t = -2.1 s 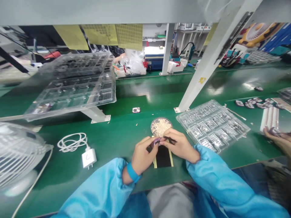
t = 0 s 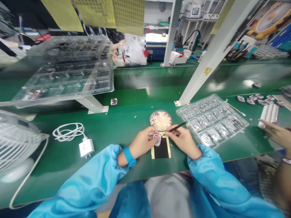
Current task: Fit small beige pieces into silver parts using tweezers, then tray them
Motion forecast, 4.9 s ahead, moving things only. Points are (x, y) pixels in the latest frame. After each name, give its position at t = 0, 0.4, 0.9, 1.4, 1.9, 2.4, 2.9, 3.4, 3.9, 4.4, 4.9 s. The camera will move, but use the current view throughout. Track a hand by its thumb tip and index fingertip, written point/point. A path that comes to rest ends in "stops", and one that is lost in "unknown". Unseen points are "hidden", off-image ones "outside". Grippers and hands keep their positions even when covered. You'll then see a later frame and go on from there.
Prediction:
black tweezers: (176, 127) (180, 132) (178, 142) (180, 137) (180, 138) (204, 142) (247, 117) (243, 116) (190, 127) (164, 119) (163, 123)
small silver casing: (157, 140) (156, 138) (157, 138) (157, 138) (158, 139) (159, 136) (162, 140) (163, 143) (159, 146) (146, 128) (149, 126)
small silver cover module: hidden hidden hidden hidden hidden hidden hidden hidden (182, 133) (153, 124) (151, 126)
left hand: (161, 138)/(159, 136) (159, 136)/(157, 134) (159, 136)/(157, 134) (159, 135)/(158, 133) (159, 135)/(158, 134) (158, 134)/(155, 131) (162, 138)/(159, 135) (163, 139)/(160, 139) (163, 140)/(158, 141) (145, 121)/(149, 122) (146, 127)/(150, 120)
right hand: (166, 132)/(167, 131) (168, 136)/(169, 134) (166, 142)/(166, 139) (167, 140)/(170, 137) (165, 143)/(167, 140) (200, 136)/(196, 143) (238, 120)/(245, 125) (240, 122)/(244, 119) (182, 127)/(184, 128) (156, 122)/(155, 126) (153, 128)/(156, 132)

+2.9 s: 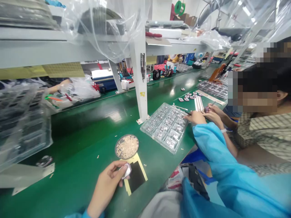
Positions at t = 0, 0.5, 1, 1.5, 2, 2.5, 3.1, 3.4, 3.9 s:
black tweezers: (187, 113) (185, 113) (147, 142) (124, 147) (125, 151) (127, 148) (127, 149) (127, 149) (124, 151)
small silver casing: (126, 170) (126, 174) (125, 177) (109, 166) (111, 162) (113, 160) stops
small silver cover module: hidden hidden (143, 151) (114, 158) (114, 161) (116, 159) (115, 160) (115, 161) hidden
left hand: (129, 167)/(128, 164) (130, 168)/(129, 168) (129, 168)/(127, 172) (105, 159)/(112, 157) (107, 165)/(112, 154) (117, 165)/(114, 153) (115, 165)/(114, 153) (116, 164)/(114, 154) (118, 164)/(117, 155)
right hand: (184, 117)/(189, 118) (185, 118)/(186, 114) (140, 146)/(144, 145) (116, 154)/(119, 158) (115, 163)/(122, 163) (118, 159)/(123, 161) (118, 159)/(123, 161) (116, 160)/(124, 157) (113, 164)/(118, 160)

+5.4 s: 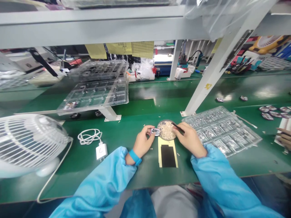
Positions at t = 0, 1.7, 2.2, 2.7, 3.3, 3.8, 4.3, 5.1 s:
black tweezers: (178, 128) (186, 139) (181, 139) (191, 143) (183, 148) (184, 148) (182, 149) (185, 148)
small silver casing: (155, 131) (137, 102) stops
small silver casing: (70, 105) hidden (163, 146) stops
right hand: (175, 129)/(174, 129) (180, 142)/(179, 140) (176, 141)/(176, 140) (183, 144)/(183, 143) (177, 149)/(175, 146) stops

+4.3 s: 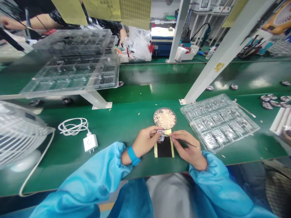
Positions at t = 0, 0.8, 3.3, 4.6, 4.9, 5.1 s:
black tweezers: (181, 140) (184, 140) (192, 118) (163, 127) (163, 124) (163, 123)
small silver casing: (161, 136) (161, 135) (154, 136) (153, 128) (154, 127) (155, 125)
small silver cover module: hidden hidden (184, 123) (155, 128) (156, 127) (156, 126)
left hand: (163, 133)/(164, 130) (163, 132)/(164, 129) (159, 132)/(159, 130) (150, 121)/(155, 122) (154, 126)/(156, 121) (158, 130)/(157, 119)
right hand: (174, 141)/(172, 138) (174, 141)/(173, 138) (180, 119)/(181, 116) (157, 129)/(160, 133) (158, 127)/(161, 133) (159, 126)/(164, 133)

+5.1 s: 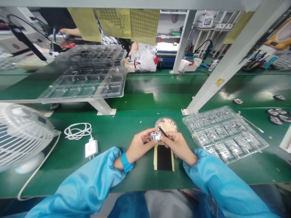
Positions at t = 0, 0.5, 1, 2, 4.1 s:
black tweezers: (164, 133) (164, 133) (164, 132) (164, 132) (169, 131)
small silver casing: (156, 135) (156, 136) (156, 138) (157, 137) (135, 109)
left hand: (158, 141)/(158, 129) (158, 140)/(158, 130) (157, 137)/(160, 131) (157, 139)/(162, 135) (130, 111)/(129, 107)
right hand: (160, 136)/(164, 144) (160, 136)/(165, 144) (158, 137)/(159, 135) (156, 137)/(158, 139) (163, 135)/(165, 132)

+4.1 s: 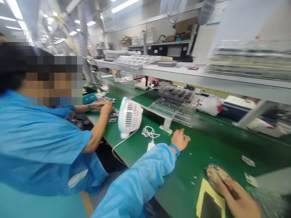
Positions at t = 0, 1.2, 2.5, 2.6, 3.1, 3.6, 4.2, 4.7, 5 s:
black tweezers: (229, 188) (247, 191) (244, 207) (249, 207) (245, 210) (241, 208) (244, 208) (245, 210) (252, 213)
small silver casing: (186, 138) (183, 128) stops
small silver casing: (248, 161) (265, 163) (217, 194) (217, 193) (217, 193) (216, 193) (219, 193) stops
left hand: (188, 139)/(187, 134) (252, 162)/(243, 154) (212, 192)/(215, 193) (211, 192)/(214, 192) (210, 190)/(215, 190) (207, 192)/(215, 190) (215, 192)/(218, 192) stops
right hand: (219, 185)/(220, 183) (240, 185)/(238, 186) (237, 203)/(236, 201) (240, 204)/(239, 202) (234, 207)/(233, 201) (233, 206)/(231, 200) (232, 206)/(232, 201) (232, 205)/(231, 203) (239, 209)/(237, 207)

